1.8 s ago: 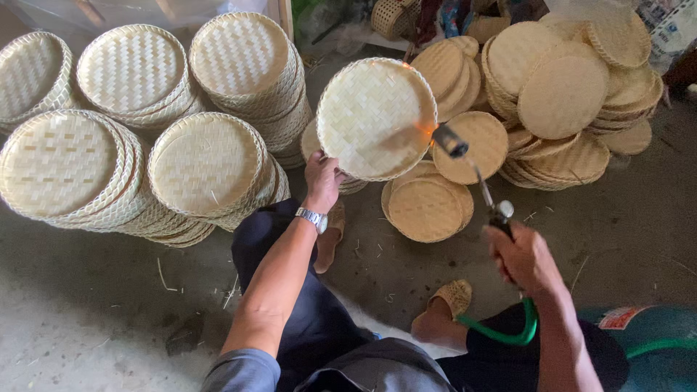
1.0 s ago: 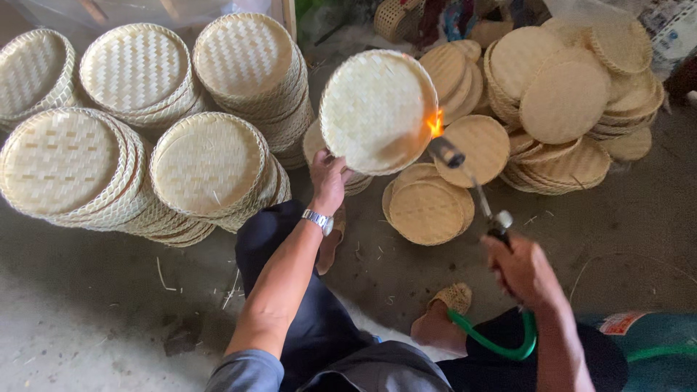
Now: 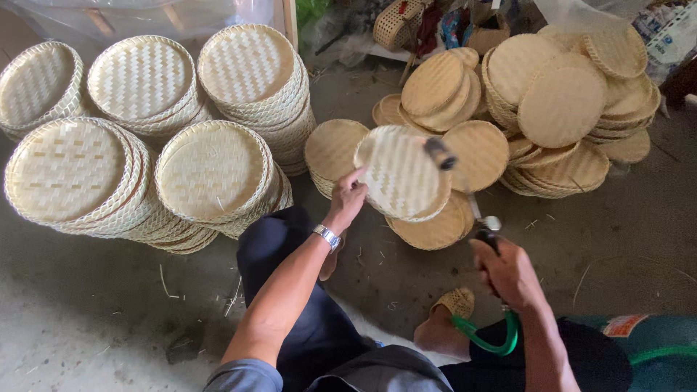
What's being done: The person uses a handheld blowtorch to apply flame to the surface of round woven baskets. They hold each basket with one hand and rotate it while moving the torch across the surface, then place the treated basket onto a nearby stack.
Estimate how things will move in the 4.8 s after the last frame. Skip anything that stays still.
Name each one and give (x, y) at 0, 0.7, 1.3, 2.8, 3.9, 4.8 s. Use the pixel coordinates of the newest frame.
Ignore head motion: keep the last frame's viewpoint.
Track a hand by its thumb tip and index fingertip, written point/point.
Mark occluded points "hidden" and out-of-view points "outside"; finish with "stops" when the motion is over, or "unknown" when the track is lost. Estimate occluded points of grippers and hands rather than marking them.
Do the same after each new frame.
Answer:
blowtorch with green hose: (478, 218) (506, 242) (464, 228) (439, 252) (482, 249) (494, 230)
round woven bamboo basket: (402, 173) (381, 198) (392, 181) (362, 131) (369, 133) (373, 178)
left hand: (365, 186)/(366, 162) (379, 190)/(368, 199) (363, 173)/(367, 176) (317, 151)/(323, 143) (307, 129)/(317, 121) (337, 155)/(341, 154)
right hand: (476, 243)/(480, 265) (502, 271)/(502, 292) (466, 251)/(467, 273) (448, 277)/(456, 297) (492, 274)/(496, 297) (503, 252)/(493, 260)

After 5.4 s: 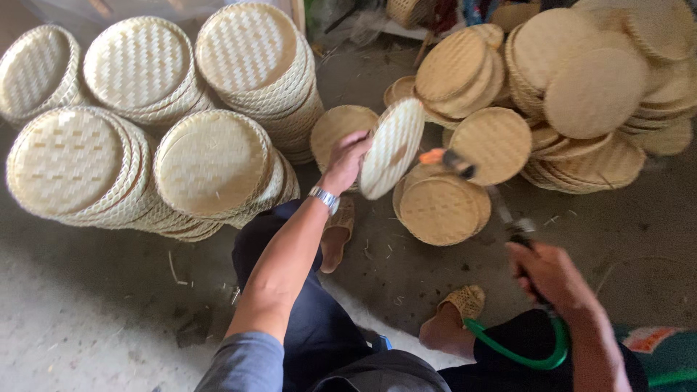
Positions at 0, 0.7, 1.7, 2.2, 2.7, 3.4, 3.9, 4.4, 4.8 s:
blowtorch with green hose: (510, 223) (542, 190) (551, 192) (538, 219) (516, 237) (486, 260) (505, 231) (474, 219) (518, 211)
round woven bamboo basket: (392, 148) (349, 136) (341, 137) stops
round woven bamboo basket: (439, 211) (439, 211) (439, 211) (426, 183) (409, 174) (393, 135) (396, 150) (402, 150) (418, 164)
left hand: (369, 142)/(373, 136) (363, 167)/(368, 160) (420, 215)/(421, 219) (398, 184)/(399, 177) (365, 172)/(368, 163) (347, 160)/(350, 147) (348, 171)/(352, 161) (357, 181)/(359, 169) (385, 217)/(384, 206)
right hand: (512, 245)/(518, 271) (547, 216)/(537, 220) (550, 212)/(547, 232) (538, 240)/(538, 263) (516, 259)/(518, 287) (490, 290)/(497, 318) (503, 255)/(506, 280) (476, 246)/(481, 270) (488, 235)/(489, 239)

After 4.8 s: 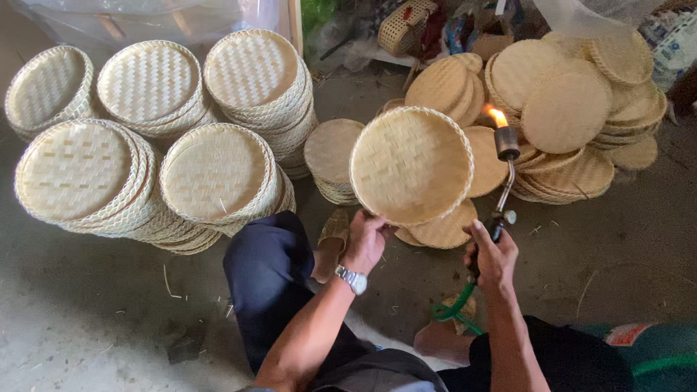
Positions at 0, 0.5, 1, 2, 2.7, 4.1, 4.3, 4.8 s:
blowtorch with green hose: (502, 204) (514, 201) (487, 211) (463, 227) (460, 223) (476, 242) (488, 221) (485, 216)
round woven bamboo basket: (412, 166) (430, 221) (420, 261) (381, 194) (385, 190) (370, 145) (375, 156) (389, 203)
left hand: (382, 213)/(380, 204) (371, 205)/(356, 189) (401, 210)/(406, 207) (354, 185)/(352, 177) (352, 185)/(350, 179) (329, 171)/(328, 164) (331, 173)/(331, 167) (363, 197)/(364, 176)
right hand: (477, 225)/(477, 231) (488, 233)/(496, 230) (475, 245)/(483, 243) (463, 251)/(467, 271) (464, 252)/(466, 271) (482, 269)/(485, 289) (492, 246)/(494, 266) (487, 243)/(488, 263)

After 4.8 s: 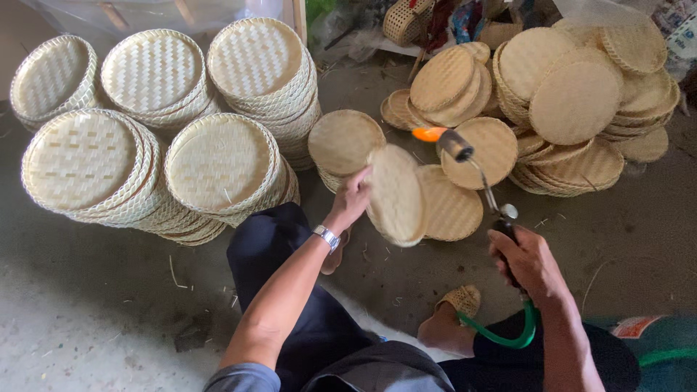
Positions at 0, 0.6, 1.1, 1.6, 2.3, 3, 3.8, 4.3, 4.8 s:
blowtorch with green hose: (493, 207) (525, 244) (475, 234) (471, 229) (478, 226) (454, 229) (480, 241) (499, 238) (473, 229)
round woven bamboo basket: (395, 195) (401, 201) (386, 183) (389, 179) (396, 175) (389, 165) (369, 141) (377, 145) (390, 178)
left hand: (369, 189)/(370, 168) (392, 198)/(387, 198) (371, 173)/(372, 181) (356, 172)/(359, 175) (358, 173)/(360, 168) (358, 174)/(358, 170) (321, 159)/(324, 154) (316, 143)/(324, 141) (369, 167)/(372, 163)
right hand: (495, 234)/(496, 254) (525, 272)/(523, 292) (479, 261)/(482, 280) (478, 256)/(478, 276) (480, 250)/(481, 269) (461, 254)/(466, 273) (489, 270)/(491, 290) (509, 266)/(506, 287) (486, 253)/(491, 272)

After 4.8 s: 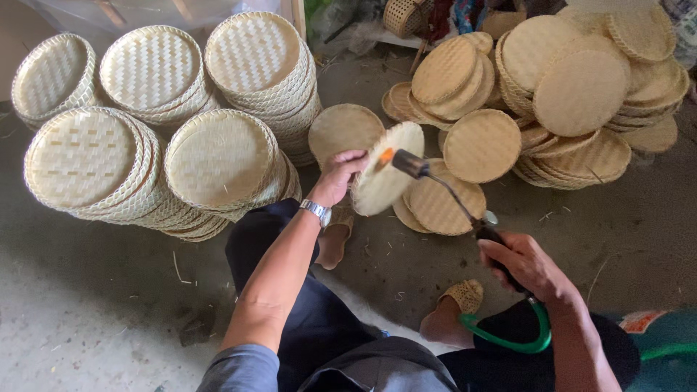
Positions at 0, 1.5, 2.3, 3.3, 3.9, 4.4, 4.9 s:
blowtorch with green hose: (473, 220) (535, 168) (537, 167) (498, 219) (440, 216) (464, 211) (539, 190)
round woven bamboo basket: (388, 169) (316, 140) stops
round woven bamboo basket: (448, 203) (448, 203) (440, 208) (371, 90) (355, 82) (370, 97) (378, 87)
left hand: (366, 159)/(369, 154) (433, 219)/(421, 215) (427, 223)/(424, 220) (342, 136)/(341, 127) (332, 136)/(329, 131) (338, 140)/(336, 141) (338, 134)/(338, 131)
right hand: (486, 244)/(491, 264) (537, 192)/(527, 194) (537, 189)/(527, 192) (498, 248)/(493, 268) (443, 245)/(444, 263) (465, 237)/(466, 259) (527, 229)/(520, 245)

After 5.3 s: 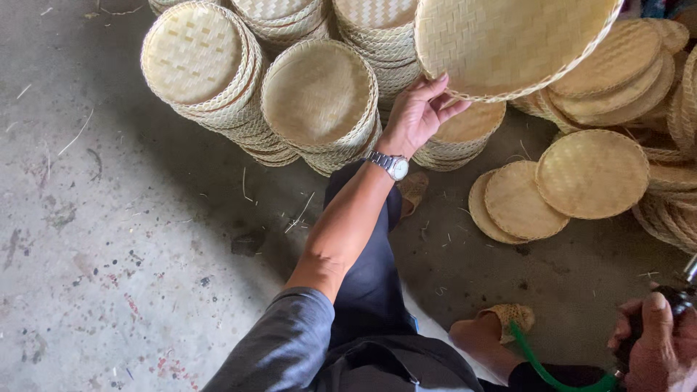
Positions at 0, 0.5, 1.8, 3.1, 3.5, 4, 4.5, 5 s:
blowtorch with green hose: (686, 278) (677, 269) (625, 235) (626, 218) (619, 215) (600, 215) (596, 237) (556, 225)
round woven bamboo basket: (514, 33) (510, 36) (535, 74) (503, 129) (502, 130) (498, 142) (507, 137) (528, 142)
left hand: (442, 79)/(441, 82) (439, 80)/(439, 83) (465, 108)/(458, 109) (457, 120)/(453, 108) (456, 119)/(458, 102) (457, 126)/(463, 113) (461, 124)/(455, 115) (465, 147)/(463, 144)
right hand: (655, 299)/(634, 312) (645, 298)/(637, 303) (614, 258)/(598, 283) (622, 238)/(605, 264) (619, 239)/(602, 265) (601, 237)/(588, 263) (588, 262)/(569, 283) (556, 256)/(547, 277)

